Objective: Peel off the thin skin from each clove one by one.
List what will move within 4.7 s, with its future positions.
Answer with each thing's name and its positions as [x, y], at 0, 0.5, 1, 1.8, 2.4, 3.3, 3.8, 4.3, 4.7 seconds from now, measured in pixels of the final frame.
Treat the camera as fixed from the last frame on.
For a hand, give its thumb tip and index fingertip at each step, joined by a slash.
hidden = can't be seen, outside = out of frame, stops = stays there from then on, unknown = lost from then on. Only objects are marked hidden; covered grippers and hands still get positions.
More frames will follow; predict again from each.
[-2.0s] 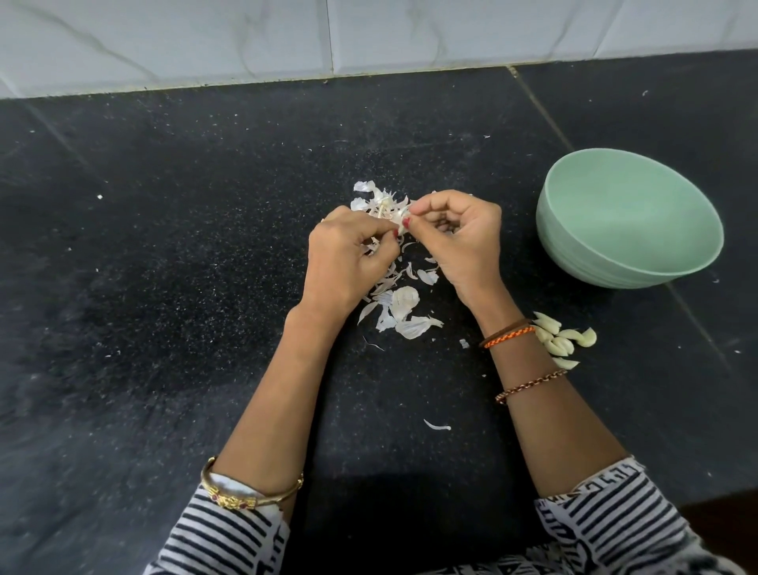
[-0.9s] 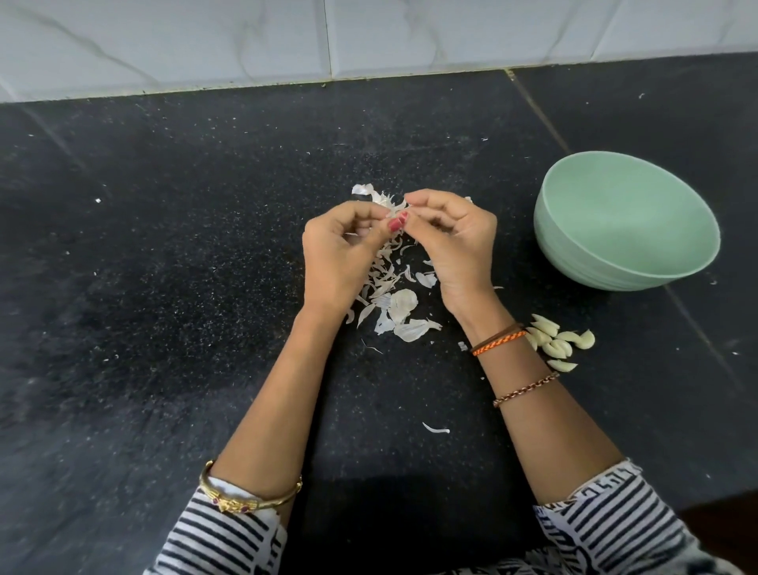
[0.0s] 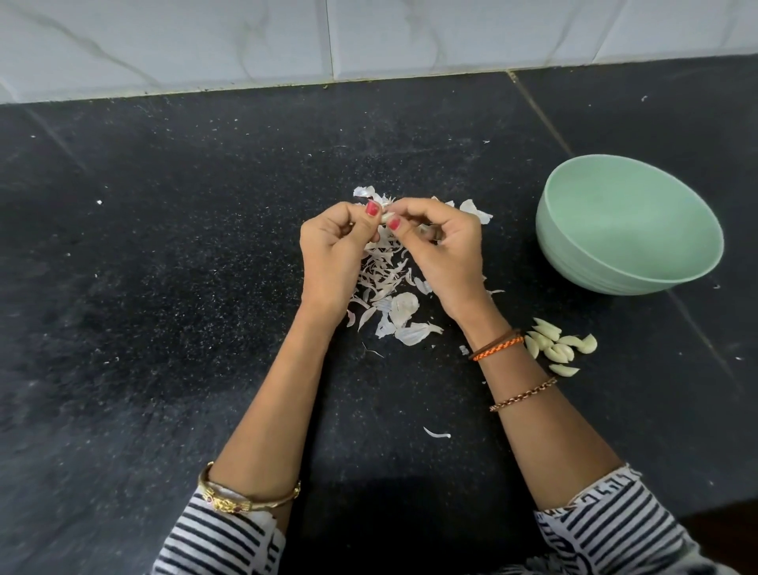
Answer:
garlic clove: [386, 217] [384, 217] [385, 222] [372, 212] [423, 208] [562, 315] [553, 331] hidden hidden
left hand: [376, 203]/[382, 229] [368, 201]/[381, 217] [378, 207]/[386, 212] [361, 203]/[370, 200] [354, 202]/[365, 201] [386, 261]/[413, 238] [381, 261]/[398, 237] [340, 236]/[350, 221] [301, 227]/[317, 213]
right hand: [388, 219]/[383, 206] [389, 223]/[385, 212] [384, 229]/[385, 223] [405, 207]/[388, 193] [427, 212]/[415, 190] [561, 307]/[552, 299] [557, 332]/[558, 309] [433, 261]/[425, 230] [401, 200]/[384, 187]

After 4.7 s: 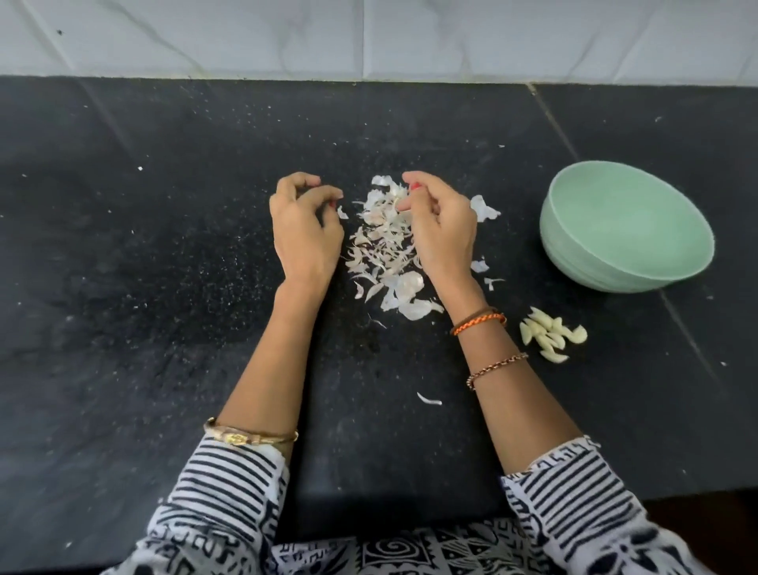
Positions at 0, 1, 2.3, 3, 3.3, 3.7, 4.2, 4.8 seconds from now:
garlic clove: hidden [367, 211] [380, 202] [396, 186] [392, 193] [389, 206] [396, 209] [406, 215]
left hand: [321, 205]/[337, 194] [349, 192]/[359, 186] [376, 210]/[367, 196] [375, 191]/[386, 191] [382, 196]/[393, 197] [383, 210]/[376, 220] [383, 202]/[379, 214] [402, 212]/[406, 216]
right hand: [416, 186]/[401, 174] [368, 209]/[368, 207] [388, 196]/[387, 206] [402, 189]/[398, 171] [401, 194]/[390, 187] [396, 196]/[388, 200] [407, 202]/[393, 204] [415, 211]/[410, 217]

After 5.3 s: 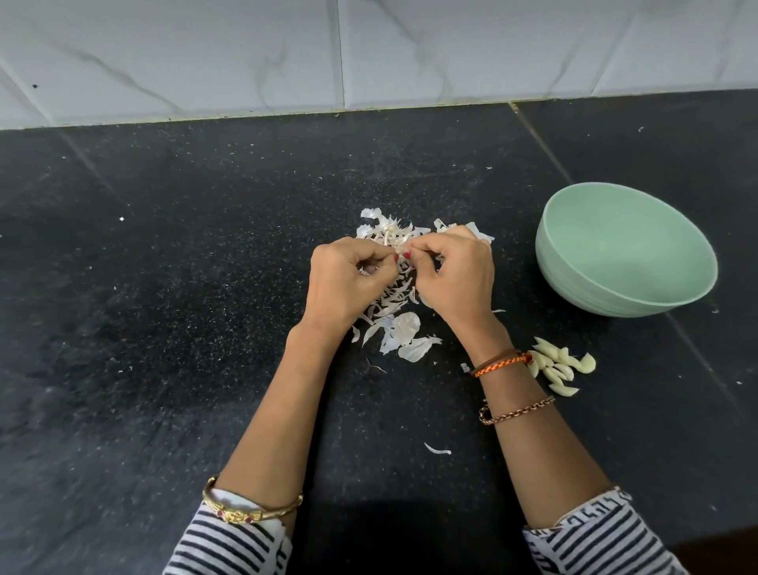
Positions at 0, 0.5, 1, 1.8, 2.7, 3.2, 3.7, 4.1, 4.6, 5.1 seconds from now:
garlic clove: [400, 253] [393, 252] [394, 252] [401, 236] [396, 236] [401, 236] [404, 234] [398, 232] [396, 236] [391, 234]
left hand: [395, 252]/[397, 258] [389, 257]/[389, 263] [389, 261]/[391, 264] [392, 236]/[389, 234] [385, 233]/[385, 243] [398, 231]/[395, 241] [394, 230]/[396, 240] [388, 225]/[401, 236] [384, 229]/[393, 249] [377, 225]/[390, 244]
right hand: [410, 247]/[403, 250] [398, 242]/[391, 248] [403, 248]/[399, 252] [404, 237]/[403, 227] [398, 243]/[395, 234] [397, 232]/[396, 236] [412, 232]/[404, 212] [403, 237]/[398, 221] [402, 234]/[395, 231] [400, 230]/[394, 226]

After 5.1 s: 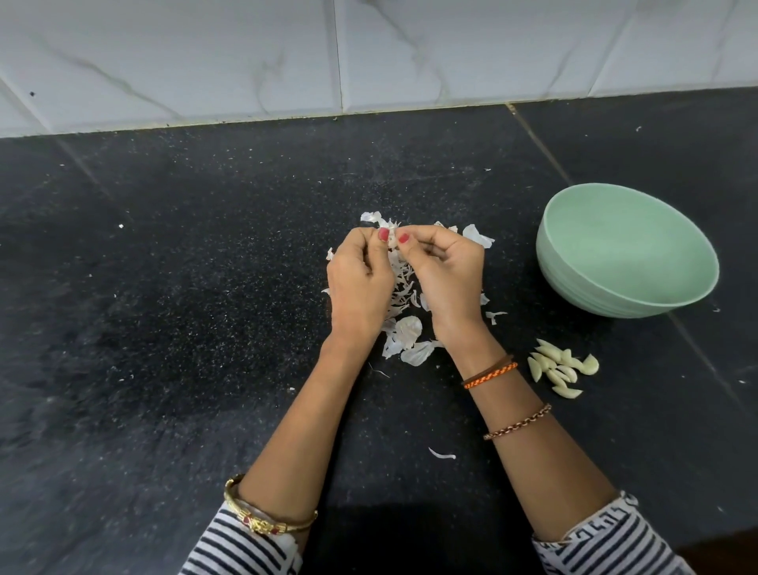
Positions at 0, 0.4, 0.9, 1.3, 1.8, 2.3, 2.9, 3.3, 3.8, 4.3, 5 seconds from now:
garlic clove: [392, 238] [388, 240] [393, 243] [390, 244] [405, 239] [399, 245] [395, 246] [396, 243] [422, 230] [493, 288] hidden
left hand: [378, 229]/[391, 248] [374, 224]/[387, 255] [383, 223]/[395, 252] [375, 226]/[382, 265] [386, 227]/[393, 244] [396, 243]/[405, 246] [395, 248]/[402, 250] [389, 247]/[396, 248] [377, 256]/[366, 285] [418, 282]/[411, 274] [404, 285]/[415, 274]
right hand: [401, 234]/[395, 230] [391, 238]/[391, 235] [394, 235]/[388, 249] [392, 241]/[379, 245] [412, 235]/[407, 233] [403, 247]/[397, 225] [397, 251]/[387, 232] [397, 247]/[388, 229] [421, 232]/[413, 219] [503, 283]/[494, 276] [599, 357]/[581, 341]

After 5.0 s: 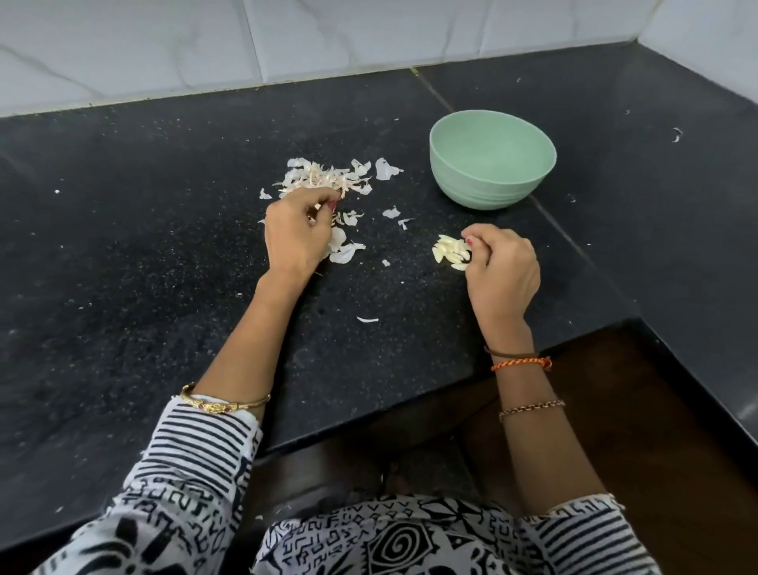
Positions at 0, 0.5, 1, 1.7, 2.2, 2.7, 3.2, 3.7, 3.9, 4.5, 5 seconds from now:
garlic clove: hidden hidden hidden hidden hidden [284, 180] [293, 173] [305, 162] [302, 165] [298, 157] [304, 166]
left hand: [326, 201]/[334, 193] [266, 194]/[272, 169] [255, 190]/[262, 167] [296, 187]/[290, 177] [290, 187]/[289, 189] [293, 191]/[279, 167] [279, 162]/[291, 153] [299, 163]/[304, 156] [299, 167]/[305, 161] [298, 166]/[302, 161] [299, 172]/[304, 170]
right hand: [480, 233]/[469, 226] [341, 188]/[325, 185] [329, 175]/[316, 149] [353, 170]/[342, 152] [326, 173]/[313, 158] [341, 176]/[323, 141] [303, 168]/[299, 153] [312, 162]/[307, 163] [310, 161]/[311, 168] [308, 149]/[311, 159] [311, 160]/[314, 168]

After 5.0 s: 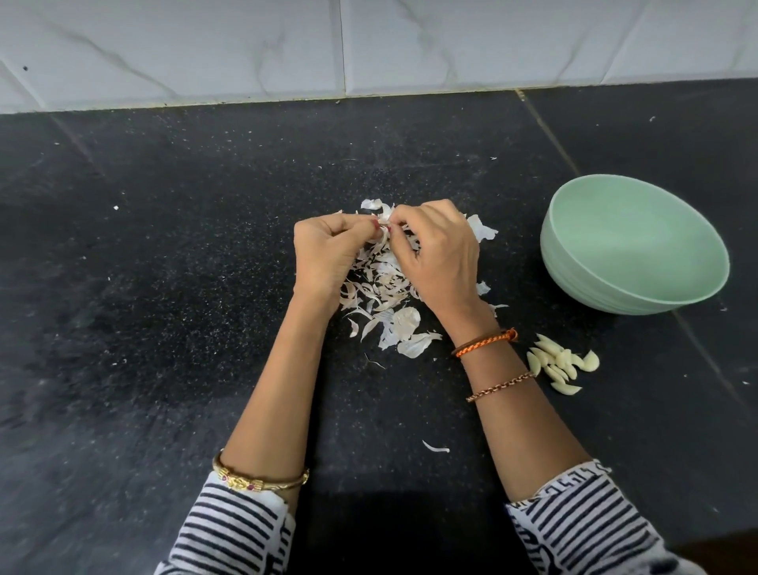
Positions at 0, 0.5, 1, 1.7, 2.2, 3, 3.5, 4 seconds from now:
left hand: [375, 227]/[382, 229] [366, 217]/[375, 217] [381, 220]/[393, 217] [382, 225]/[390, 228] [384, 222]/[388, 228] [375, 208]/[373, 208] [389, 210]/[387, 220] [380, 202]/[388, 217]
right hand: [393, 219]/[394, 226] [387, 222]/[380, 223] [396, 225]/[391, 229] [389, 229]/[391, 221] [389, 227]/[386, 225] [396, 219]/[383, 209] [392, 221]/[387, 215] [398, 213]/[396, 203]

